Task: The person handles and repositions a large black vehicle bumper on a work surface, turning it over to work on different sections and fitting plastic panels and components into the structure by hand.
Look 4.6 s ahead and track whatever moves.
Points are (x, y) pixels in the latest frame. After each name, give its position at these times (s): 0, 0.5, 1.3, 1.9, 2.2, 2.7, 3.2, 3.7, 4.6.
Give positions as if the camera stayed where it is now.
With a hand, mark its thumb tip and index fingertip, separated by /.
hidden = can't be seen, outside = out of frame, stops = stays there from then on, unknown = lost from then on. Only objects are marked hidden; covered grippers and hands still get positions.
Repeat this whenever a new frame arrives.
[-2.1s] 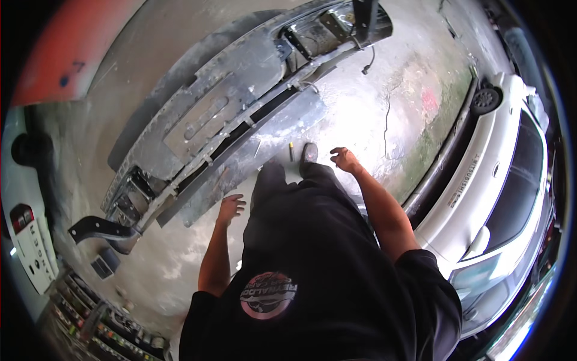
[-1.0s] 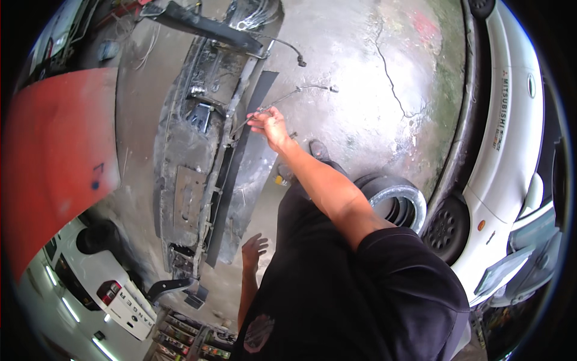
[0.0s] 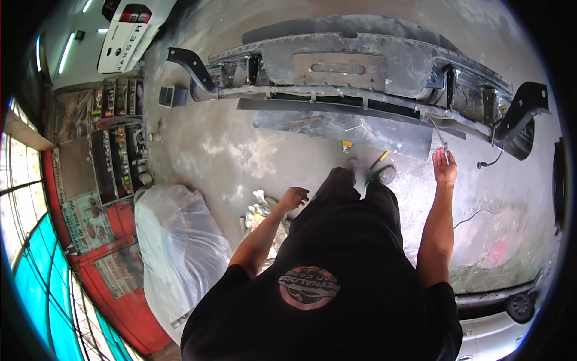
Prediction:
yellow-handled hammer: (380, 159) (380, 159) (380, 159) (380, 159) (380, 159) (380, 159) (386, 152) (366, 176) (429, 253)
short flat metal bar: hidden hidden (324, 126) (282, 161) (290, 143) (297, 154) (300, 144) (308, 153) (426, 244)
left hand: (304, 192)/(309, 190) (299, 147)/(301, 142) (314, 128)/(316, 125) (276, 164)/(281, 159) (286, 144)/(292, 142) (297, 155)/(297, 155) (299, 148)/(302, 142) (306, 155)/(311, 151) (417, 247)/(431, 243)
right hand: (450, 151)/(445, 148) (409, 178)/(409, 176) (358, 167)/(359, 168) (371, 186)/(370, 186) (376, 193)/(375, 196) (333, 190)/(333, 191) (375, 166)/(377, 165) (362, 185)/(361, 188) (429, 249)/(424, 243)

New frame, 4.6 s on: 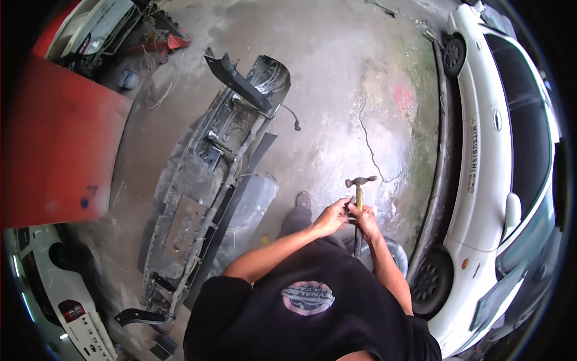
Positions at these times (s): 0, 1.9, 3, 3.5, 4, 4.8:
yellow-handled hammer: (359, 200) outside outside (139, 22) hidden hidden
left hand: (347, 214)/(350, 197) (242, 16)/(243, 18) (181, 14)/(183, 16) outside outside outside
right hand: (351, 202)/(346, 205) outside outside (144, 18)/(140, 20) (148, 17)/(144, 18) (174, 6)/(174, 10)

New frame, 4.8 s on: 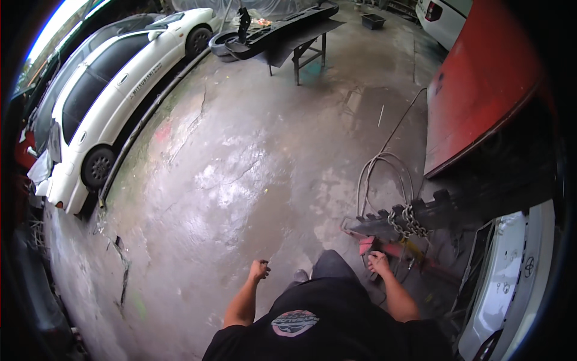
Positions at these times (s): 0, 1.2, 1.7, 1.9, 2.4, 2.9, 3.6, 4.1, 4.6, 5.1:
large black vehicle bumper: (284, 32) (284, 32) (284, 32) (284, 32) (284, 32) (294, 31) (296, 29) (296, 28) (293, 24) (302, 25)
left hand: (267, 260)/(269, 259) (212, 153)/(214, 156) (230, 87)/(232, 88) (255, 75)/(256, 78) (282, 31)/(281, 30) (279, 39)/(273, 35) (277, 37)/(275, 36) (276, 36)/(273, 34) (268, 29)/(268, 28) (274, 28)/(274, 29)
right hand: (369, 255)/(369, 251) (305, 137)/(307, 137) (310, 107)/(313, 108) (325, 98)/(327, 101) (328, 38)/(327, 38) (331, 26)/(329, 26) (324, 16)/(320, 15) (324, 14)/(320, 12) (317, 7)/(315, 7) (324, 8)/(322, 10)

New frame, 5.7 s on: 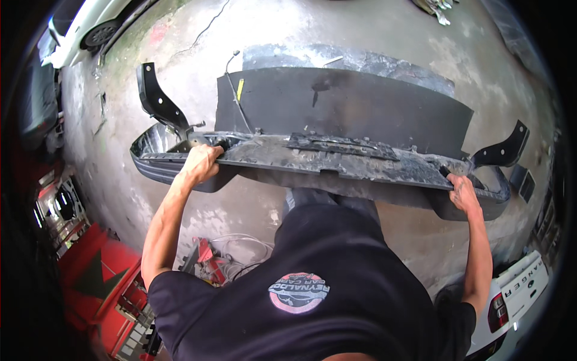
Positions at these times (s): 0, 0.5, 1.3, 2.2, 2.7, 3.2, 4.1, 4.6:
large black vehicle bumper: (329, 164) (332, 151) (342, 113) (340, 103) (346, 102) (340, 100) (357, 107) (385, 114)
left hand: (212, 160)/(219, 153) (219, 129)/(219, 126) (252, 65)/(235, 64) (252, 71)/(247, 52) (272, 97)/(267, 89) (318, 136)/(319, 112) (369, 132)/(377, 112) (422, 140)/(421, 123)
right hand: (456, 189)/(451, 177) (453, 167)/(453, 163) (440, 96)/(452, 90) (425, 93)/(431, 82) (384, 126)/(389, 121) (421, 152)/(432, 136) (410, 160)/(425, 150) (416, 160)/(425, 145)

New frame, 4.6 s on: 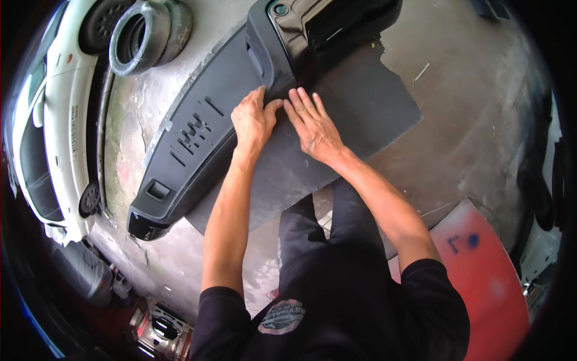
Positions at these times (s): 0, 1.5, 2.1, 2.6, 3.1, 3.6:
large black vehicle bumper: (206, 137) (210, 135) (206, 137) (205, 138) (196, 148) (186, 167)
left hand: (281, 99)/(264, 86) (262, 120)/(241, 108) (260, 119)/(240, 113) (254, 120)/(239, 108) (210, 183)/(186, 177) (198, 193)/(172, 191)
right hand: (303, 121)/(290, 99) (317, 139)/(307, 121) (313, 96)/(299, 80) (341, 160)/(331, 144) (379, 158)/(375, 143) (343, 191)/(341, 174)

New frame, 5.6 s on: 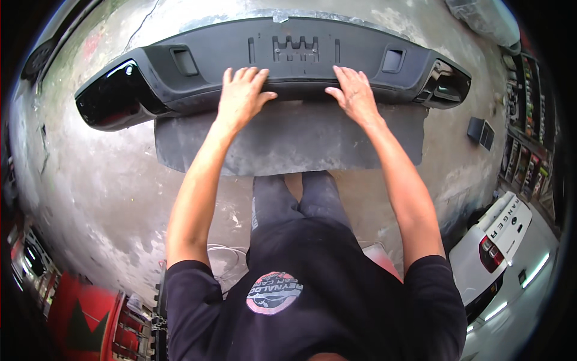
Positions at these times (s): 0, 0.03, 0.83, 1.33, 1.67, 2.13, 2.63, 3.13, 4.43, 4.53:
large black vehicle bumper: (296, 61) (297, 61) (292, 59) (292, 58) (289, 52) stops
left hand: (270, 91)/(262, 67) (280, 91)/(273, 67) (275, 91)/(268, 67) (238, 93)/(226, 84) (248, 96)/(228, 71) (185, 139)/(163, 139) (262, 218)/(258, 214) (207, 194)/(200, 189) (175, 199)/(176, 196) (173, 198)/(174, 195)
right hand: (319, 85)/(326, 63) (327, 85)/(334, 64) (324, 87)/(328, 69) (311, 85)/(315, 69) (312, 87)/(318, 59) (315, 86)/(318, 58) (312, 148)/(304, 125) (259, 144)/(257, 113) (186, 163)/(175, 140) (214, 193)/(206, 172)

